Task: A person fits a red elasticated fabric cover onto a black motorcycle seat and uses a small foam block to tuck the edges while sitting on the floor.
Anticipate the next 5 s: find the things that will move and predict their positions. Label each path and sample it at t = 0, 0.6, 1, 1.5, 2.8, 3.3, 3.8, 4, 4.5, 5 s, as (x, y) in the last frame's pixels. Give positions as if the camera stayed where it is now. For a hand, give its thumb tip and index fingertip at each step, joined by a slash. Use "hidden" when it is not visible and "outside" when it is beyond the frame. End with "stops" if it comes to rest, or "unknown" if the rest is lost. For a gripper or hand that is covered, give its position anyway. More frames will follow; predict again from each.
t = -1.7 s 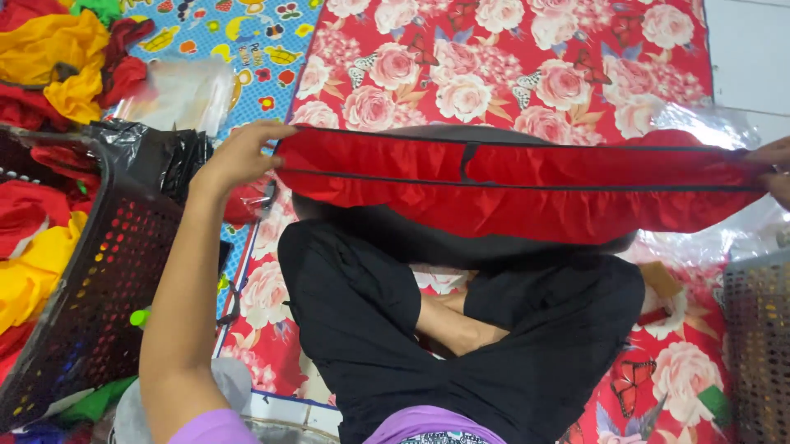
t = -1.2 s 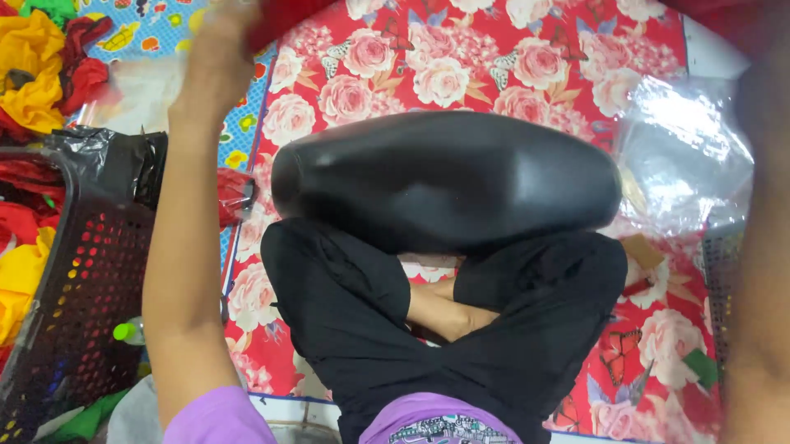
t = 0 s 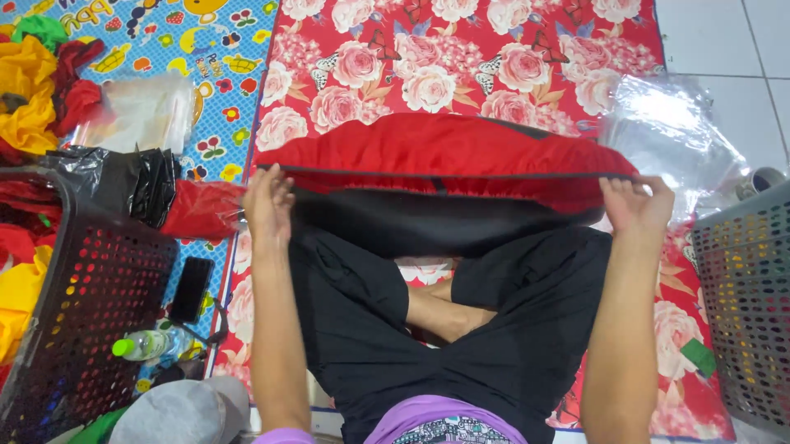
red elasticated seat cover: (451, 154) (445, 130) (424, 179) (435, 195) (439, 189) (433, 187) (438, 194) stops
left hand: (272, 168)/(267, 171) (229, 128)/(241, 118) (244, 185)/(259, 184) (272, 188)/(276, 188) (300, 163)/(297, 164) (285, 172)/(288, 177) (292, 201)/(288, 201) (292, 208)/(288, 205) (273, 231)/(273, 231) (280, 228)/(278, 228)
right hand: (639, 180)/(639, 175) (597, 152)/(588, 140) (586, 168)/(573, 164) (588, 185)/(581, 179) (590, 195)/(590, 198) (589, 194)/(588, 197) (588, 198)/(587, 199) (590, 200)/(588, 200) (590, 203)/(589, 204) (585, 205)/(587, 210)

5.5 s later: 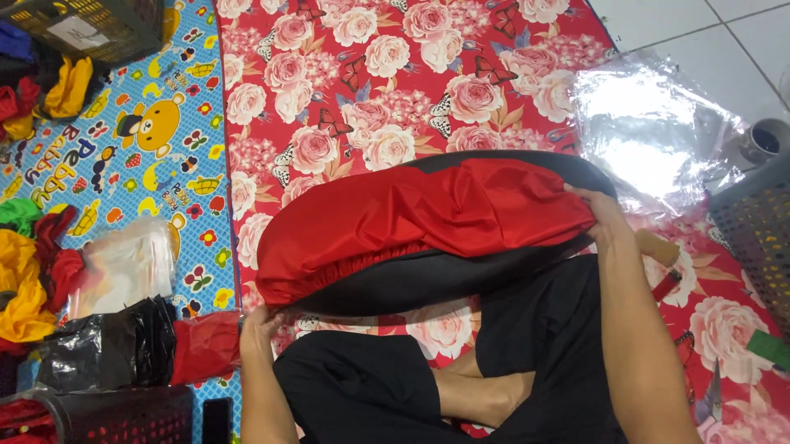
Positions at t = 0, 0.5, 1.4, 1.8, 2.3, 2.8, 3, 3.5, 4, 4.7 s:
red elasticated seat cover: (426, 222) (421, 225) (469, 205) (466, 217) (480, 212) (485, 227) (467, 224) (423, 211) (375, 217) (372, 230)
black motorcycle seat: (438, 234) (434, 232) (474, 209) (474, 209) (474, 209) (474, 209) (474, 209) (451, 200) (443, 204) (440, 211)
left hand: (276, 303)/(279, 301) (286, 311)/(282, 305) (385, 255)/(401, 276) (392, 299)/(395, 314) (443, 241)/(443, 273) (583, 179)/(567, 197) (565, 171)/(550, 181) (538, 162)/(529, 172) (482, 134)/(468, 144) (461, 145)/(458, 154)
right hand: (570, 187)/(567, 188) (568, 187)/(566, 190) (633, 159)/(629, 165) (633, 145)/(638, 151) (633, 149)/(623, 156) (618, 196)/(607, 190) (585, 192)/(577, 189) (593, 194)/(609, 187) (588, 178)/(603, 193) (581, 179)/(572, 191)

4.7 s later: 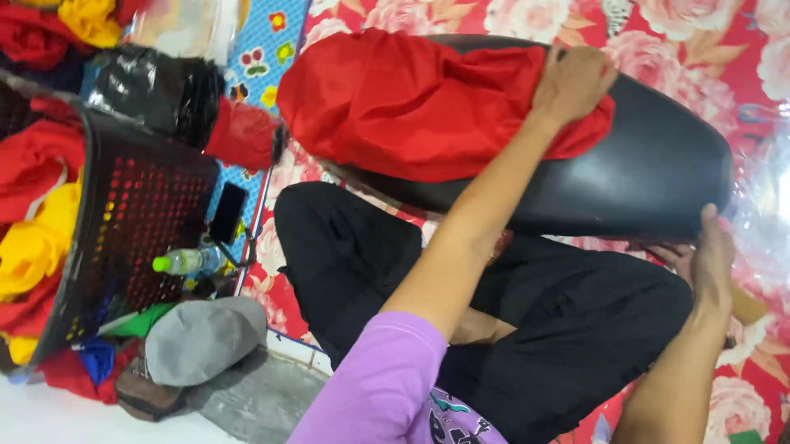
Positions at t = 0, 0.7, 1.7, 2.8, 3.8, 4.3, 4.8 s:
red elasticated seat cover: (432, 109) (437, 85) (431, 79) (524, 132) (549, 149) (534, 147) (540, 133)
black motorcycle seat: (512, 138) (542, 137) stops
left hand: (609, 66)/(595, 76) (632, 61)/(628, 59) (625, 44)/(615, 49) outside/(758, 172) outside (747, 137)/(726, 120) (780, 158)/(783, 141)
right hand: (714, 208)/(689, 210) (741, 241)/outside (760, 234)/(784, 209) (732, 214)/(739, 192) (759, 248)/(772, 216) (759, 243)/(758, 237) (762, 225)/(760, 224)

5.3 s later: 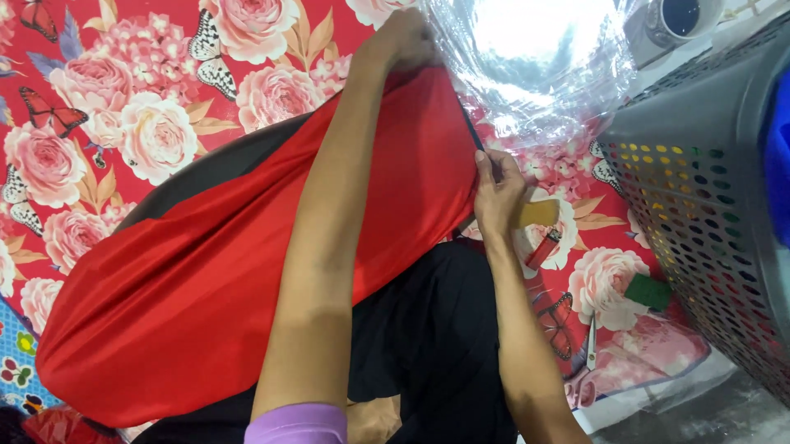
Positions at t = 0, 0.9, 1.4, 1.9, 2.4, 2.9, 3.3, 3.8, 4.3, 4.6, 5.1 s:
red elasticated seat cover: (265, 253) (261, 273) (271, 264) (291, 275) (294, 249) (289, 255) (301, 224) (272, 326) (258, 331) (254, 324) (255, 308)
small yellow foam block: (537, 213) (537, 213) (537, 213) (537, 213) (537, 213) (537, 213) (537, 213) (546, 232) (556, 251) (549, 216) (300, 323)
left hand: (435, 61)/(429, 53) (434, 82)/(407, 80) (423, 73)/(406, 76) (271, 179)/(252, 193) (191, 175)/(193, 179) (190, 163)/(189, 180) (198, 394)/(230, 401) (304, 392)/(318, 388) (298, 391)/(311, 387) (298, 387)/(311, 386) (302, 375)/(314, 378)
right hand: (480, 156)/(482, 154) (489, 170)/(488, 157) (484, 160)/(485, 154) (485, 167)/(497, 164) (495, 140)/(507, 139) (493, 164)/(509, 154) (496, 146)/(504, 140) (530, 207)/(549, 188) (572, 264)/(569, 248) (547, 234)/(557, 224) (315, 324)/(308, 323)

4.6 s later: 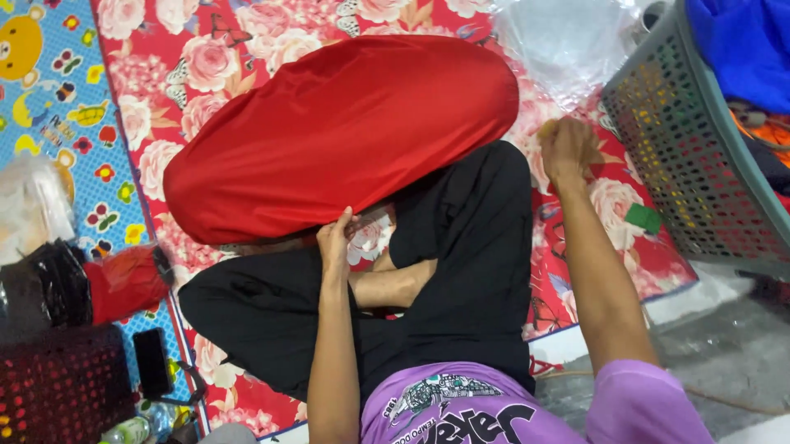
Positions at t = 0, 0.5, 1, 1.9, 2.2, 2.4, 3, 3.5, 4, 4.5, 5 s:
red elasticated seat cover: (343, 138) (340, 141) (332, 150) (330, 145) (330, 145) (331, 145) (333, 142) (333, 144) (330, 146) (335, 142) (339, 142)
small yellow foam block: (548, 131) (381, 135) (488, 85) (394, 90) (390, 85) (388, 99) (385, 90) (387, 65) (442, 33) (508, 67) (516, 77)
right hand: (546, 145)/(553, 134) (389, 137)/(386, 132) (487, 97)/(491, 90) (396, 83)/(393, 76) (395, 96)/(389, 82) (394, 102)/(389, 78) (397, 97)/(391, 90) (406, 74)/(394, 62) (444, 50)/(443, 43) (508, 71)/(511, 71) (514, 83)/(516, 81)

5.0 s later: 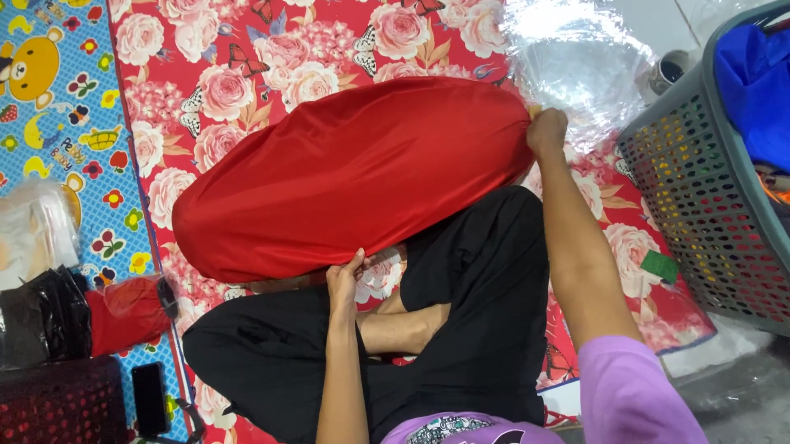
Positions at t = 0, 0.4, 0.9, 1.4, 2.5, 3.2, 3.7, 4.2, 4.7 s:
red elasticated seat cover: (355, 179) (353, 180) (350, 173) (359, 167) (338, 186) (326, 183) (328, 175) (326, 178) (320, 181)
black motorcycle seat: (355, 181) (355, 181) (355, 181) (355, 181) (335, 197) (322, 192) (322, 181) (319, 183) (310, 185)
small yellow foam block: (535, 112) (538, 135) (539, 146) (400, 197) (429, 201) (421, 195) (216, 218) (355, 134) (219, 189)
left hand: (363, 248)/(367, 259) (362, 249)/(366, 259) (357, 244)/(363, 250) (358, 244)/(363, 251) (334, 247)/(336, 257) (320, 263)/(335, 254) (332, 258)/(347, 244) (346, 247)/(351, 252) (336, 251)/(347, 250)
right hand: (534, 119)/(535, 117) (531, 145)/(533, 140) (535, 152)/(546, 149) (414, 205)/(410, 197) (429, 208)/(437, 203) (421, 204)/(427, 200) (242, 231)/(222, 220) (362, 143)/(358, 136) (238, 191)/(221, 184)

